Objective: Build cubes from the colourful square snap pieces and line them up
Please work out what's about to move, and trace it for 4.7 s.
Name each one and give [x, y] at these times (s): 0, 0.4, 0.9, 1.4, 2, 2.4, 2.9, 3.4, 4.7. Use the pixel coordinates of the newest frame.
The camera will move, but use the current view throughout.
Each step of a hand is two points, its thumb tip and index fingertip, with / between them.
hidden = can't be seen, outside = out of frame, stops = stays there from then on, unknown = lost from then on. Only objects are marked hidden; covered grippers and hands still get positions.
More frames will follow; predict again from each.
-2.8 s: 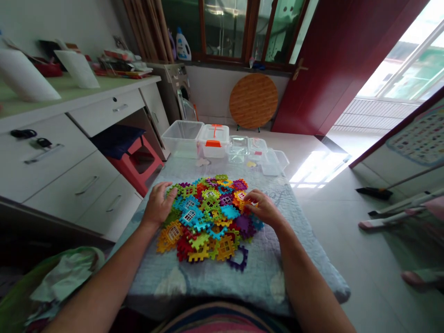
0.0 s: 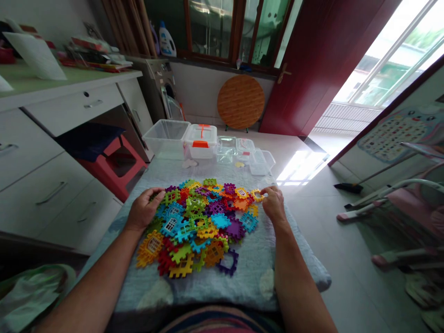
yellow square snap piece: [257, 195] [259, 194] [261, 193] [263, 193] [263, 195] [264, 189] stops
right hand: [265, 197]/[259, 194] [257, 195]/[260, 191] [242, 193]/[243, 192] [269, 190]/[271, 190] [259, 196]/[267, 194] [261, 191]/[270, 190] [261, 190]/[270, 190] [259, 188]/[267, 184] [240, 195]/[235, 187]

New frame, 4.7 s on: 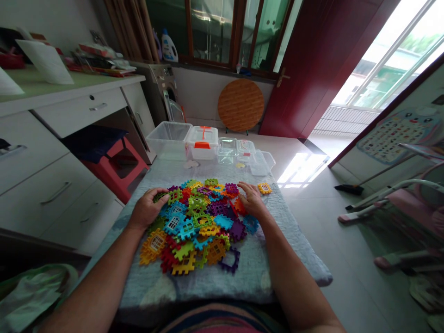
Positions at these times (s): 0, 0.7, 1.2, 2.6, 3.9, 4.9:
yellow square snap piece: [264, 189] [264, 189] [264, 189] [253, 188] stops
orange square snap piece: [240, 205] [237, 205] [242, 203] [242, 203] [246, 201] [236, 188]
right hand: [241, 194]/[236, 186] [233, 195]/[230, 194] [247, 193]/[244, 191] [250, 190]/[258, 184] [244, 202]/[246, 203] [241, 188]/[237, 188]

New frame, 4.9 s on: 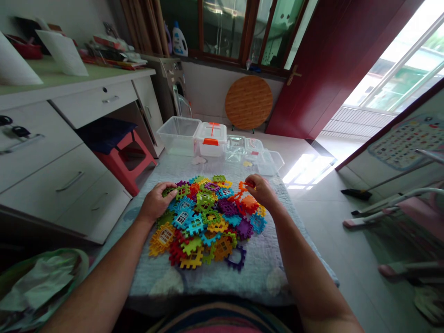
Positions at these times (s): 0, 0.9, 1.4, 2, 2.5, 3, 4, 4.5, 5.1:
orange square snap piece: [244, 187] [250, 201] [250, 201] [278, 189] [276, 189] stops
right hand: [249, 187]/[245, 187] [246, 205]/[251, 200] [246, 205]/[253, 197] [273, 191]/[282, 188] [273, 190]/[282, 187] [271, 188]/[281, 186] [269, 189]/[272, 187] [256, 203]/[258, 203] [239, 215]/[244, 208]

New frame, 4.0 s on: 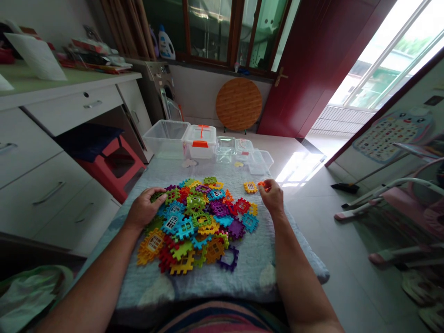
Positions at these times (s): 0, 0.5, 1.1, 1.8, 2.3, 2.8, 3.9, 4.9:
red square snap piece: [242, 205] [242, 203] [236, 207] [235, 199] [235, 200] [235, 199] [234, 186] [234, 186]
right hand: [259, 188]/[262, 185] [247, 202]/[249, 203] [230, 215]/[235, 208] [243, 192]/[240, 192] [240, 195]/[237, 192] [237, 207]/[232, 192] [238, 193]/[231, 178] [251, 192]/[244, 183]

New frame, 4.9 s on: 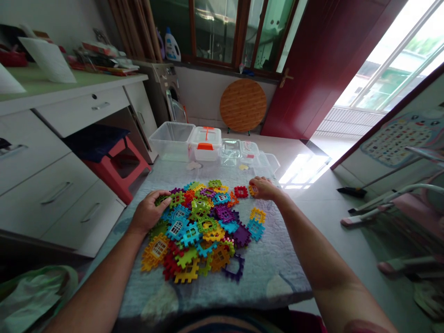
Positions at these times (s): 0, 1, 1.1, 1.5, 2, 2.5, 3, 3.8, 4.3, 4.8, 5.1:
green square snap piece: [215, 184] [215, 184] [212, 185] [197, 192] [202, 192] [219, 190] [223, 192] stops
right hand: [257, 196]/[249, 187] [206, 189]/[208, 185] [202, 192]/[204, 189] [198, 199]/[191, 192] [206, 188]/[207, 187] [223, 189]/[222, 190] [226, 186]/[226, 187] [225, 197]/[222, 184] [235, 181]/[232, 170] [228, 197]/[222, 187] [224, 194]/[218, 184]

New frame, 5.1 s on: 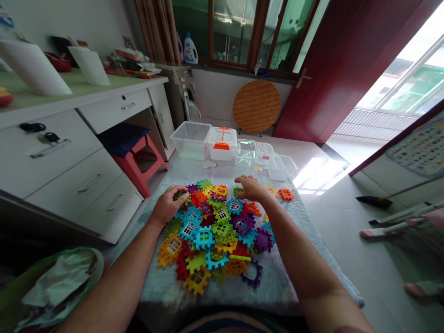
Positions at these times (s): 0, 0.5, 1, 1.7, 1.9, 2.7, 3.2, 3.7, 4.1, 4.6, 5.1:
green square snap piece: [206, 184] [205, 184] [206, 183] [240, 189] [240, 191] [239, 183] stops
right hand: [240, 194]/[233, 183] [210, 188]/[203, 182] [207, 185]/[208, 181] [242, 184]/[241, 183] [243, 187]/[241, 184] [241, 192]/[238, 182] [239, 192]/[236, 182] [256, 194]/[252, 181] [257, 195]/[253, 189] [255, 194]/[252, 187] [265, 184]/[262, 172]

